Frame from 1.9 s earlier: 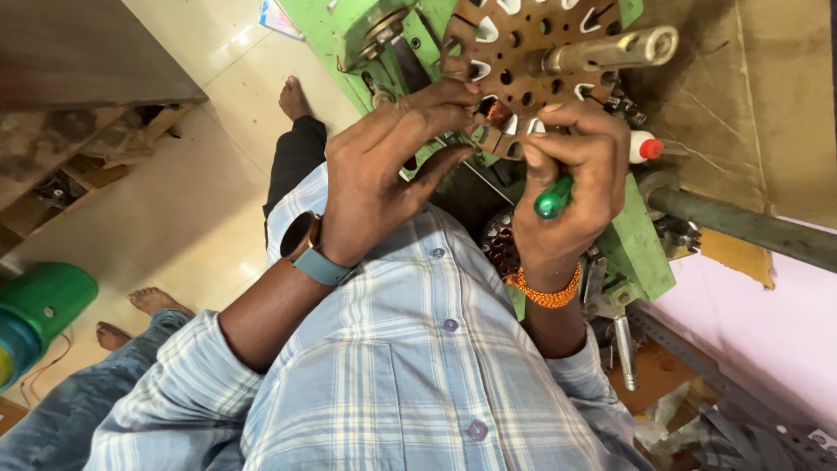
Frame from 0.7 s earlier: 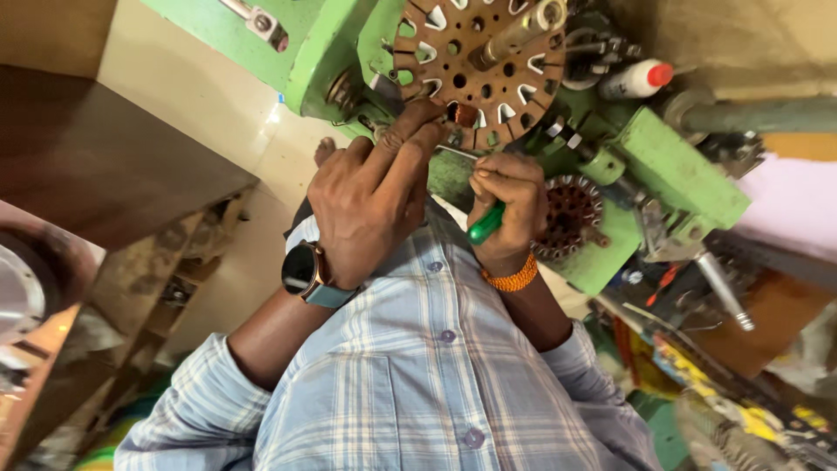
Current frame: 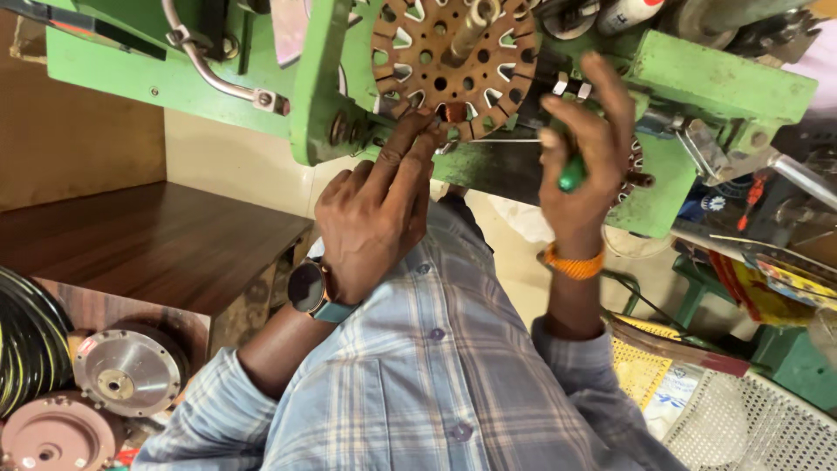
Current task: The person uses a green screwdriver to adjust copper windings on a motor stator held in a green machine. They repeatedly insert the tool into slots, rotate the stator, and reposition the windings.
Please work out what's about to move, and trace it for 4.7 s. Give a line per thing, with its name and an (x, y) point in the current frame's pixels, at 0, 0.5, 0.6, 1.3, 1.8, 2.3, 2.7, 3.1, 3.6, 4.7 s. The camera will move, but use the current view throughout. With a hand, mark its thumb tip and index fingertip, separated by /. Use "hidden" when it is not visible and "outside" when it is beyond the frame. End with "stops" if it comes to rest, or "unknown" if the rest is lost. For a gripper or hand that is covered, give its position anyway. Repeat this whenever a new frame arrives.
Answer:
green-handled screwdriver: (572, 170) (537, 97) (567, 75) outside (654, 42) (607, 52) (593, 78) (571, 69) (592, 42) outside
brown slotted motor stator with steel shaft: (454, 58) (445, 25) (455, 23) outside outside outside outside outside outside outside
left hand: (418, 169)/(432, 130) (429, 156)/(429, 102) (444, 162)/(447, 102) (545, 17)/outside (509, 9)/outside (489, 19)/outside (489, 13)/outside (482, 15)/outside (483, 8)/outside outside
right hand: (534, 131)/(548, 101) (498, 49)/(483, 31) (524, 20)/(508, 6) outside (566, 35)/outside (543, 18)/outside (531, 27)/(553, 1) (515, 27)/outside outside/(547, 3) outside

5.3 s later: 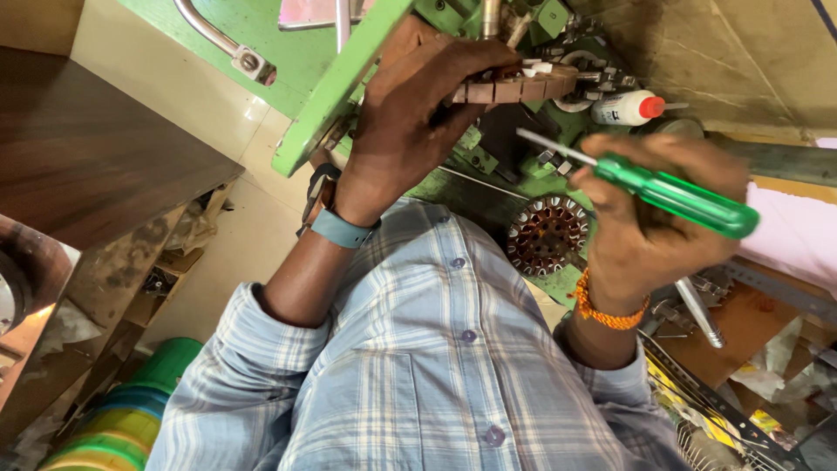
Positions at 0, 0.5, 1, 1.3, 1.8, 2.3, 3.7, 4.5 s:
green-handled screwdriver: (638, 182) (634, 154) (591, 191) (526, 193) (590, 185) (591, 178) (637, 175) (553, 170)
left hand: (479, 109)/(502, 55) (485, 101)/(503, 47) (488, 102)/(501, 49) (487, 98)/(504, 43) (487, 103)/(506, 49) (484, 109)/(504, 50) (486, 103)/(500, 56) (496, 107)/(511, 54)
right hand: (596, 171)/(663, 144) (585, 142)/(637, 121) (542, 164)/(571, 149) (503, 197)/(507, 191) (578, 207)/(585, 162) (567, 183)/(575, 151) (620, 204)/(629, 159) (536, 174)/(544, 154)

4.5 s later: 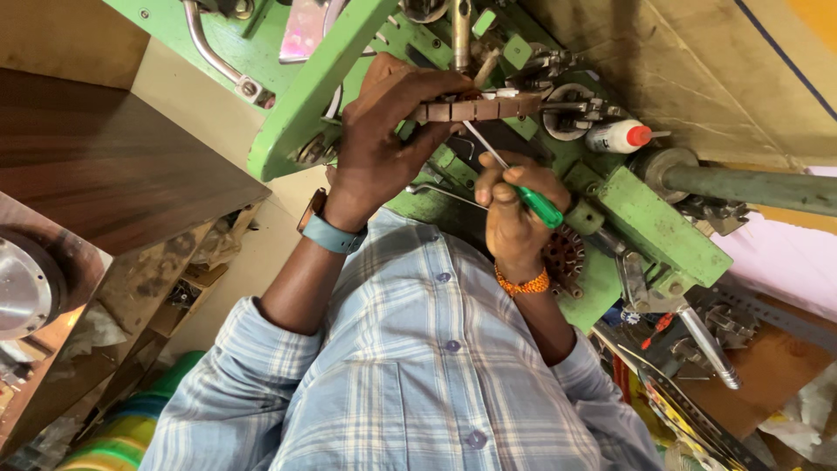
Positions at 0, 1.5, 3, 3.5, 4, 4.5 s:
green-handled screwdriver: (521, 188) (523, 183) (549, 179) (516, 179) (510, 195) (604, 145)
right hand: (504, 192)/(512, 172) (506, 187)/(508, 160) (517, 178)/(526, 145) (496, 181)/(503, 160) (492, 190)/(488, 184) (571, 141)/(580, 114)

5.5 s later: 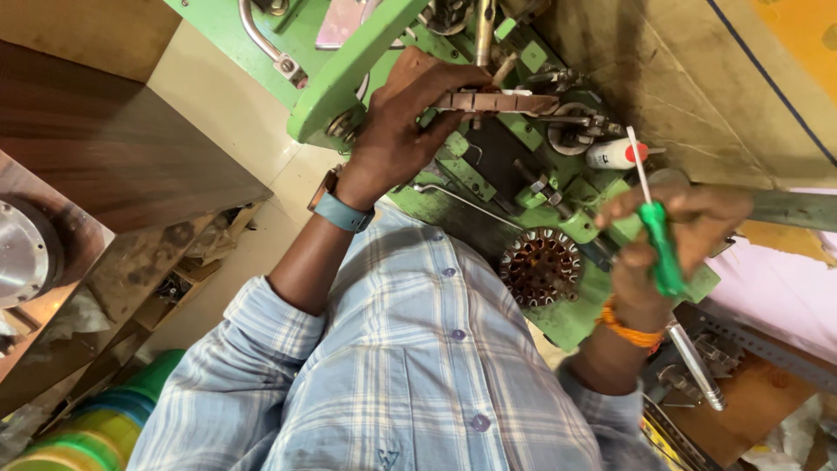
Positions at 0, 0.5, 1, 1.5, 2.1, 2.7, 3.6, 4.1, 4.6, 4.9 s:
green-handled screwdriver: (653, 217) (613, 179) (592, 145) (592, 139) (578, 119) (591, 225) (523, 90) (540, 46) (517, 59) (518, 61)
brown slotted motor stator with steel shaft: (487, 102) (490, 103) (489, 103) (490, 105) (491, 104) (488, 102) (462, 96) (456, 99) (478, 92) (482, 95)
left hand: (465, 119)/(483, 74) (486, 140)/(482, 83) (484, 126)/(478, 80) (484, 128)/(478, 86) (484, 138)/(482, 87) (477, 128)/(480, 79) (468, 120)/(459, 64) (481, 127)/(455, 69) (491, 121)/(477, 60) (476, 112)/(476, 74)
right hand: (639, 255)/(680, 192) (590, 186)/(610, 151) (572, 146)/(608, 130) (567, 142)/(596, 135) (556, 124)/(581, 109) (573, 233)/(531, 239) (475, 65)/(495, 83) (509, 41)/(528, 51) (526, 48)/(527, 28) (522, 47)/(532, 31)

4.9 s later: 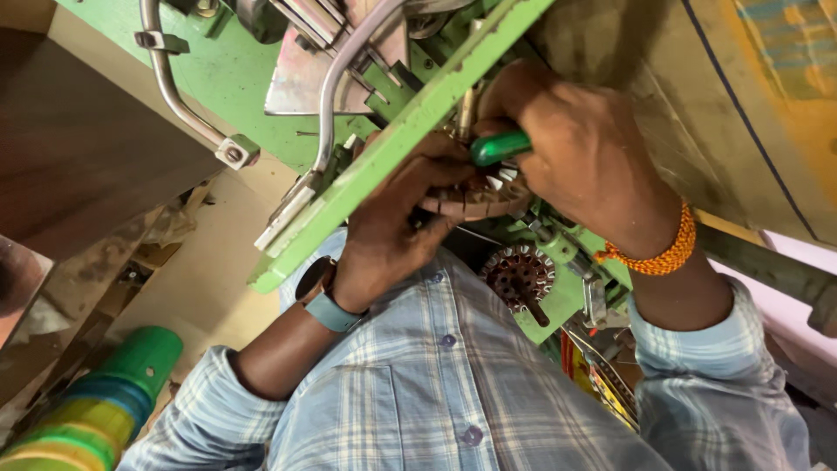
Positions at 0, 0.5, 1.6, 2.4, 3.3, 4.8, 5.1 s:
green-handled screwdriver: (504, 145) (637, 168) (649, 277) (666, 129) (690, 143) (515, 192) (498, 182)
brown slotted motor stator with steel shaft: (468, 191) (472, 181) (470, 185) (469, 189) (533, 191) (463, 160) (442, 145)
left hand: (462, 205)/(463, 171) (466, 213)/(459, 174) (458, 217)/(455, 172) (459, 213)/(458, 170) (529, 185)/(538, 175) (503, 204)/(473, 110) (461, 326)/(472, 258)
right hand: (508, 129)/(520, 118) (595, 111)/(609, 133) (580, 240)/(574, 241) (606, 117)/(586, 135) (657, 133)/(629, 145) (485, 178)/(502, 134) (488, 159)/(478, 127)

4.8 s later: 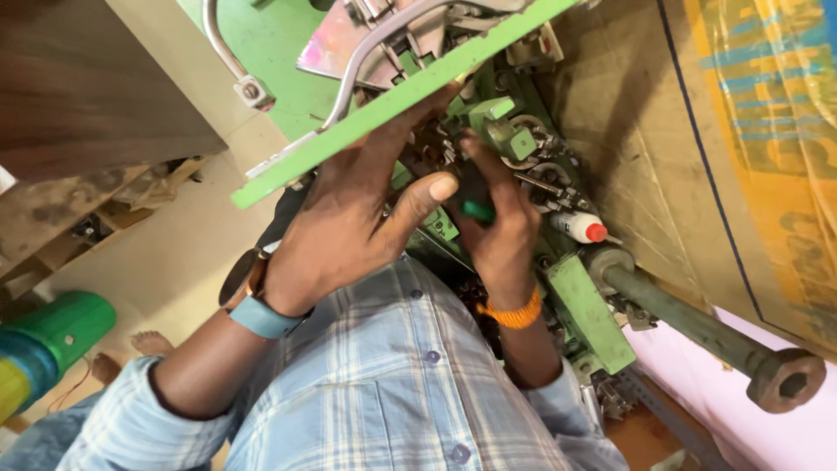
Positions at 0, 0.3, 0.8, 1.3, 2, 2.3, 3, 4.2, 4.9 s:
green-handled screwdriver: (479, 209) (464, 194) (515, 260) (487, 392) (487, 369) (454, 325) (454, 346) (514, 296) (483, 194)
brown slotted motor stator with steel shaft: (432, 154) (418, 145) (447, 182) (431, 261) (406, 233) (408, 232) (403, 239) (403, 218) (381, 225)
left hand: (454, 189)/(446, 96) (379, 297)/(414, 244) (273, 322)/(326, 288) (375, 332)/(374, 218) (405, 305)/(366, 185) (437, 310)/(380, 188) (439, 320)/(367, 189) (343, 250)/(379, 217) (394, 226)/(359, 174)
right hand: (454, 191)/(477, 147) (460, 170)/(455, 135) (488, 220)/(500, 195) (446, 314)/(489, 286) (447, 319)/(469, 276) (402, 278)/(424, 250) (394, 288)/(412, 281) (489, 252)/(497, 234) (419, 204)/(457, 177)

